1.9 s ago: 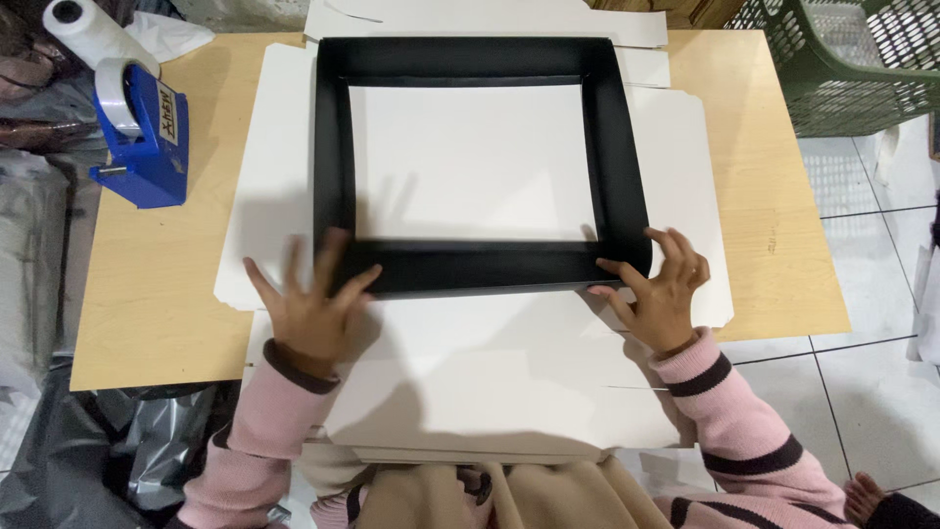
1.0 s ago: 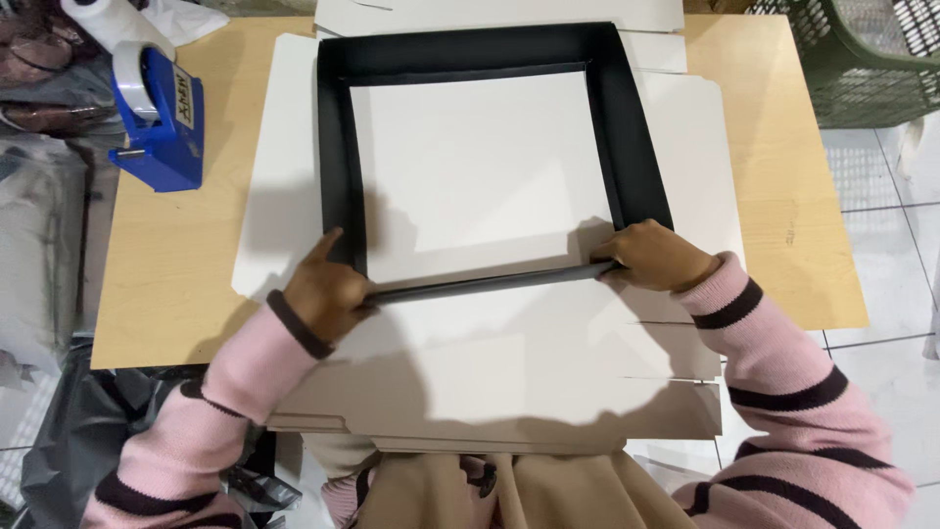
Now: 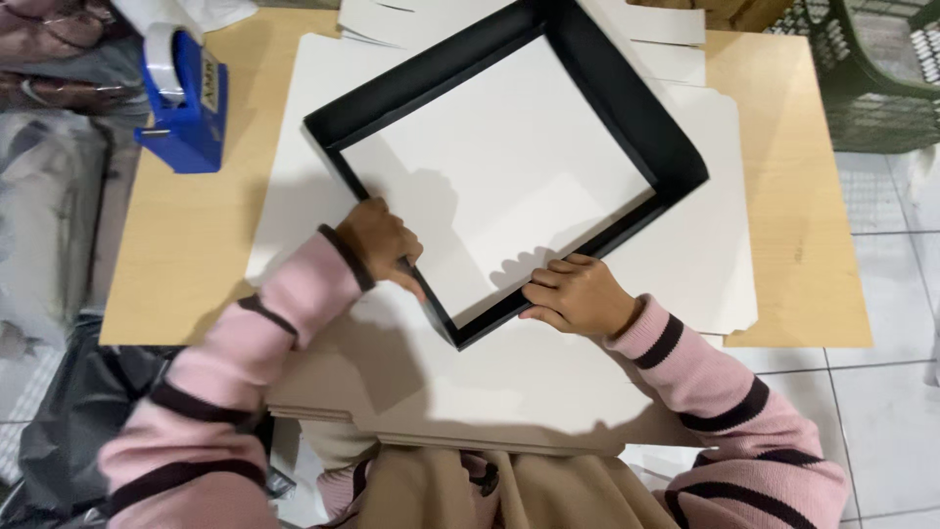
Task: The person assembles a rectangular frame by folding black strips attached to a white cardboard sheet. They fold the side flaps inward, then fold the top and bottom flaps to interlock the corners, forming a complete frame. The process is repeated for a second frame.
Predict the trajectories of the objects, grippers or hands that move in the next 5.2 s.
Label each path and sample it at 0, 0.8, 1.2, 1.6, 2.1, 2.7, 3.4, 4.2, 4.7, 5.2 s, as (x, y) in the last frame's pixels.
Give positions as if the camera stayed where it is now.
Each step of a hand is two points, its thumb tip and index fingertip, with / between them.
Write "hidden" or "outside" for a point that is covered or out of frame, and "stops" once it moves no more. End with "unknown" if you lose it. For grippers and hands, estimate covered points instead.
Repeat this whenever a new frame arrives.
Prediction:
black cardboard box tray with white interior: (499, 169) (495, 170) (493, 168) (489, 170) (492, 173) (501, 171) (499, 176) (482, 174) (593, 158) (792, 143)
die-cut white cardboard sheet with black underside: (502, 209) (502, 209) (502, 209) (502, 209) (502, 209) (502, 209) (502, 209) (502, 209) (502, 209) (484, 196)
left hand: (415, 302)/(394, 266) (383, 232)/(367, 226) (451, 356)/(462, 334) (458, 332)/(474, 337) (439, 353)/(450, 359) (439, 351)/(456, 356) (467, 340)/(473, 317) (415, 324)/(409, 313) (337, 299)/(316, 253) (293, 212)/(254, 196)
right hand: (519, 316)/(538, 297) (529, 319)/(545, 299) (532, 325)/(547, 304) (545, 320)/(545, 309) (534, 332)/(523, 315) (506, 375)/(502, 347) (500, 375)/(504, 355) (570, 281)/(547, 247) (673, 296)/(700, 293) (723, 261)/(761, 253)

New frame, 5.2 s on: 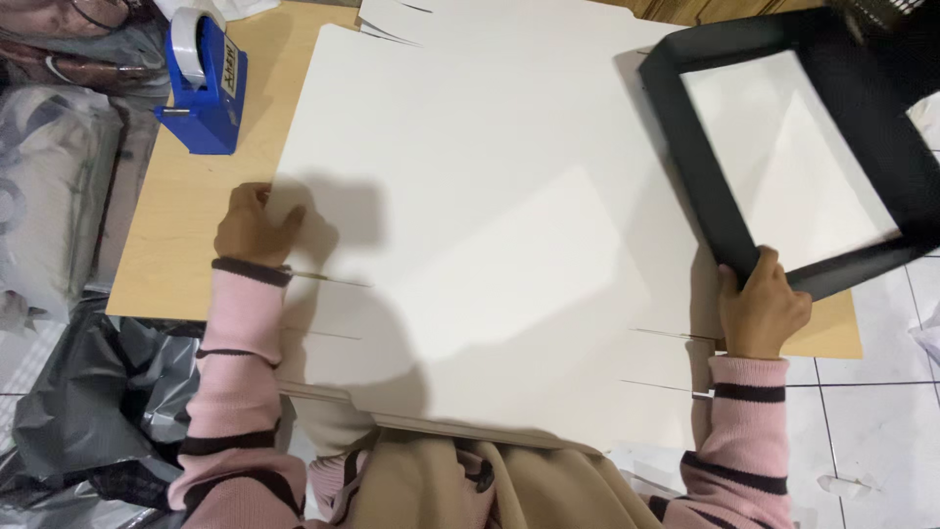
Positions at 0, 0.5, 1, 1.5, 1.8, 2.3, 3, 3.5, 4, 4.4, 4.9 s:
black cardboard box tray with white interior: (793, 154) (856, 173) (894, 152) (923, 171) (928, 215) outside (744, 480) (769, 485) stops
die-cut white cardboard sheet with black underside: (492, 198) (491, 206) (478, 221) (442, 173) (449, 184) (498, 191) (482, 207) (440, 226) (513, 235) (479, 226) (466, 209)
left hand: (302, 209)/(265, 192) (266, 226)/(261, 211) (225, 292)/(225, 241) (257, 255)/(241, 191) (368, 240)/(362, 173) (461, 254)/(481, 197) (452, 247)/(464, 189) (368, 231)/(360, 171) (390, 264)/(397, 209) (439, 271)/(447, 224) (461, 270)/(466, 222)
right hand: (724, 268)/(761, 261) (754, 250)/(802, 221) (666, 273)/(705, 245) (906, 242)/outside (925, 298)/outside outside outside (733, 300)/(765, 295) (662, 298)/(708, 281) (688, 301)/(695, 241) (520, 330)/(507, 271)

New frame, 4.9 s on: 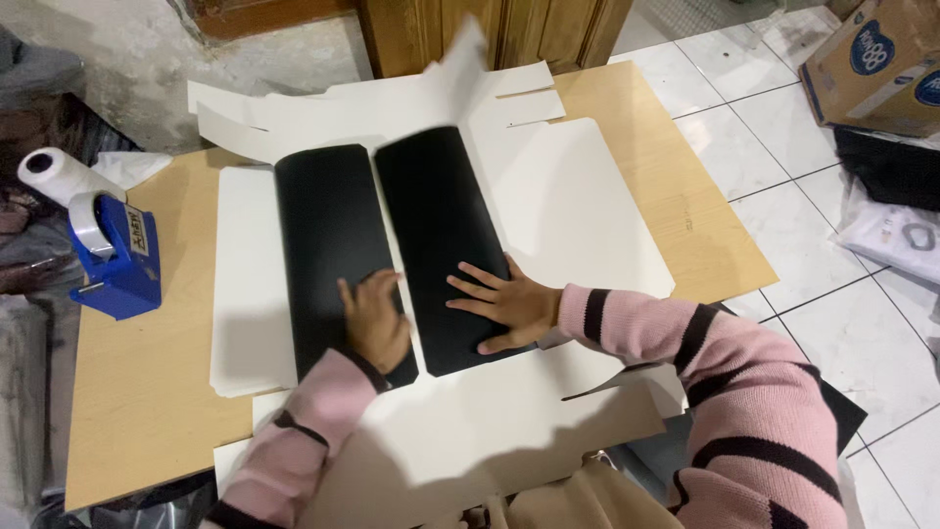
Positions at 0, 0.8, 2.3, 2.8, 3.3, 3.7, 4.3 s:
die-cut white cardboard sheet with black underside: (404, 264) (407, 265) (394, 264) (406, 256) (398, 266) (390, 265) (387, 273)
left hand: (413, 319)/(403, 275) (454, 338)/(456, 294) (343, 336)/(309, 297) (317, 224)/(298, 188) (336, 352)/(299, 319) (303, 327)/(277, 312) (317, 331)/(273, 309)
right hand: (481, 353)/(452, 304) (477, 272)/(483, 233) (305, 309)/(281, 267) (326, 301)/(311, 246) (338, 255)/(332, 204) (345, 228)/(380, 176) (297, 276)/(302, 242)

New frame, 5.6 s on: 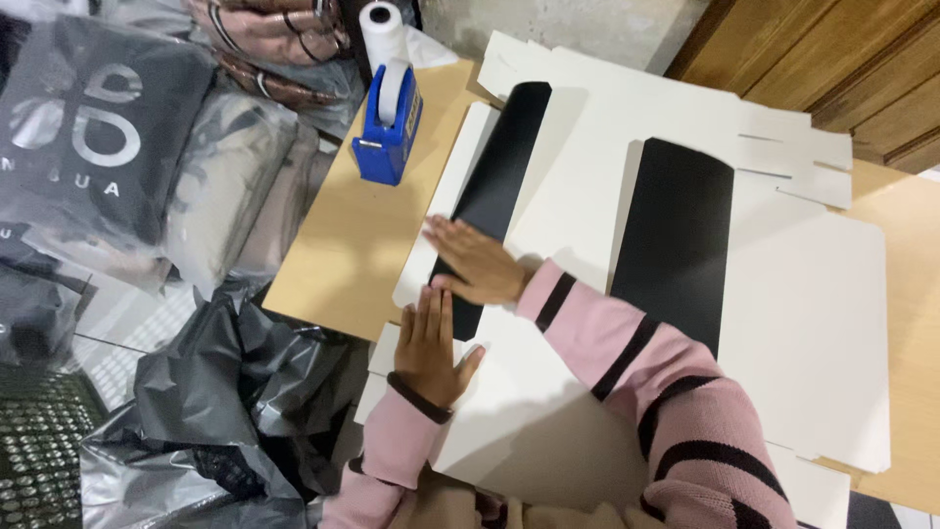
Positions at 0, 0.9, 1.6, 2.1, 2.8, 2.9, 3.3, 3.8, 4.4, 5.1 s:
die-cut white cardboard sheet with black underside: (587, 264) (590, 252) (589, 270) (580, 260) (569, 277) (570, 278) (570, 275) (575, 267) (571, 278) (578, 278)
left hand: (483, 347)/(442, 293) (473, 333)/(443, 306) (469, 315)/(459, 320) (457, 314)/(450, 328) (447, 334)/(470, 297) (444, 334)/(466, 298) (444, 331)/(465, 297) (447, 328)/(466, 296) (438, 332)/(461, 298) (438, 333)/(463, 301)
right hand: (432, 282)/(427, 231) (486, 321)/(449, 285) (491, 289)/(488, 283) (482, 285)/(482, 272) (498, 245)/(492, 233) (493, 236)/(495, 230) (508, 228)/(498, 207) (491, 202)/(499, 182) (496, 182)/(505, 175) (504, 163)/(511, 151)

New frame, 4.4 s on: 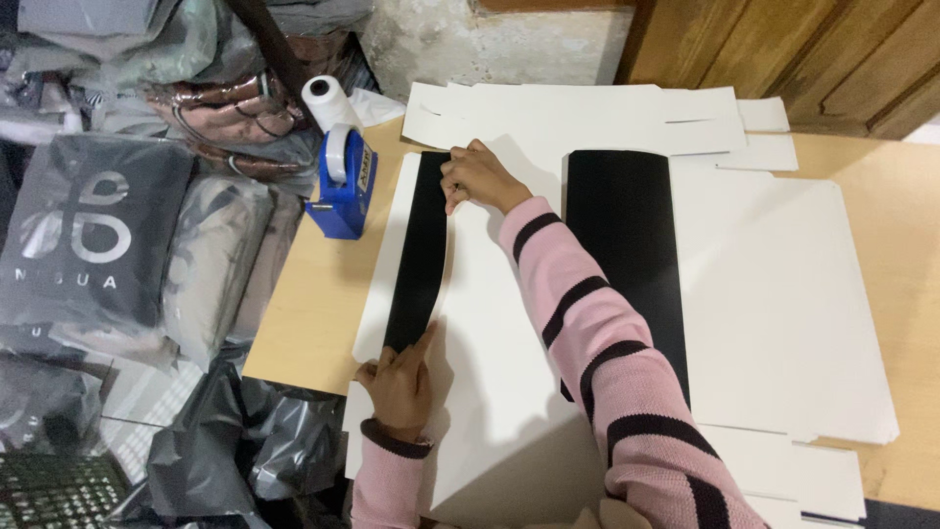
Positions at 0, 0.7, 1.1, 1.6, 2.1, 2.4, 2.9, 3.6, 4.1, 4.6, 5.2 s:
die-cut white cardboard sheet with black underside: (536, 287) (543, 285) (540, 285) (547, 290) (588, 290) (600, 281) (576, 270) (577, 256) (581, 266) (591, 257) (587, 260)
left hand: (415, 362)/(430, 325) (413, 363)/(430, 327) (414, 363)/(432, 322) (451, 368)/(448, 327) (686, 348)/(700, 304) (724, 325)/(725, 277) (708, 290)/(703, 245) (714, 304)/(711, 260) (684, 356)/(686, 311) (681, 422)/(693, 368) (676, 409)/(685, 356)
right hand: (452, 212)/(459, 204) (458, 194)/(463, 182) (443, 186)/(456, 162) (551, 218)/(520, 149) (819, 234)/(887, 167) (836, 277)/(845, 229) (697, 281)/(711, 244) (724, 283)/(739, 245) (710, 365)/(748, 356) (734, 358)/(750, 365) (716, 284)/(734, 293)

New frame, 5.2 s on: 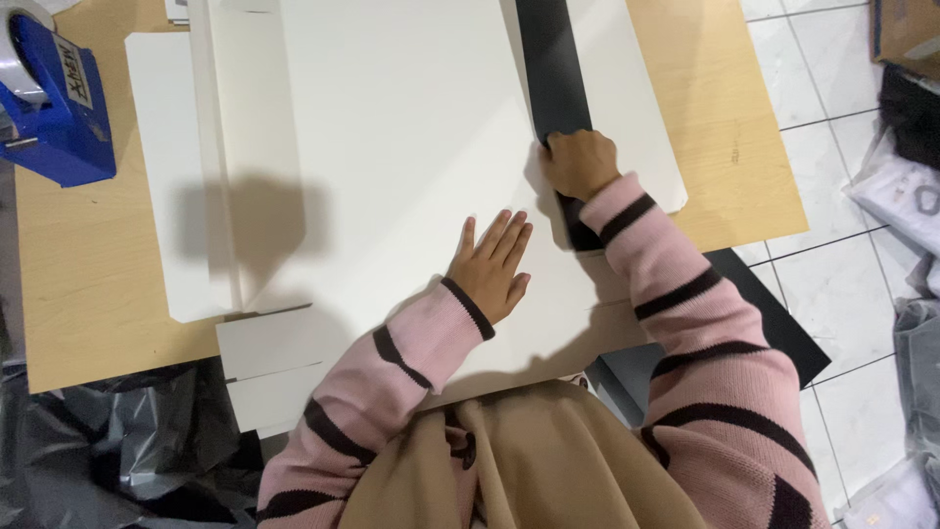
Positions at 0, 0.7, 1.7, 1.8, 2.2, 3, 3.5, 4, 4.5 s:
die-cut white cardboard sheet with black underside: (414, 147) (420, 151) (415, 165) (417, 175) (428, 162) (510, 163) (438, 155) (420, 182) (460, 211)
left hand: (525, 276)/(525, 225) (527, 280)/(527, 228) (527, 298)/(524, 246) (525, 300)/(525, 247) (433, 406)/(434, 362) (257, 309)/(254, 305) (190, 245)/(173, 222) (147, 254)/(136, 210) (382, 300)/(370, 230)
right hand: (543, 145)/(560, 151) (531, 70)/(542, 75) (524, 19)/(538, 38) (517, 18)/(535, 36) (529, 60)/(556, 12) (688, 178)/(683, 161) (581, 403)/(569, 396) (651, 177)/(689, 158) (652, 291)/(623, 181)

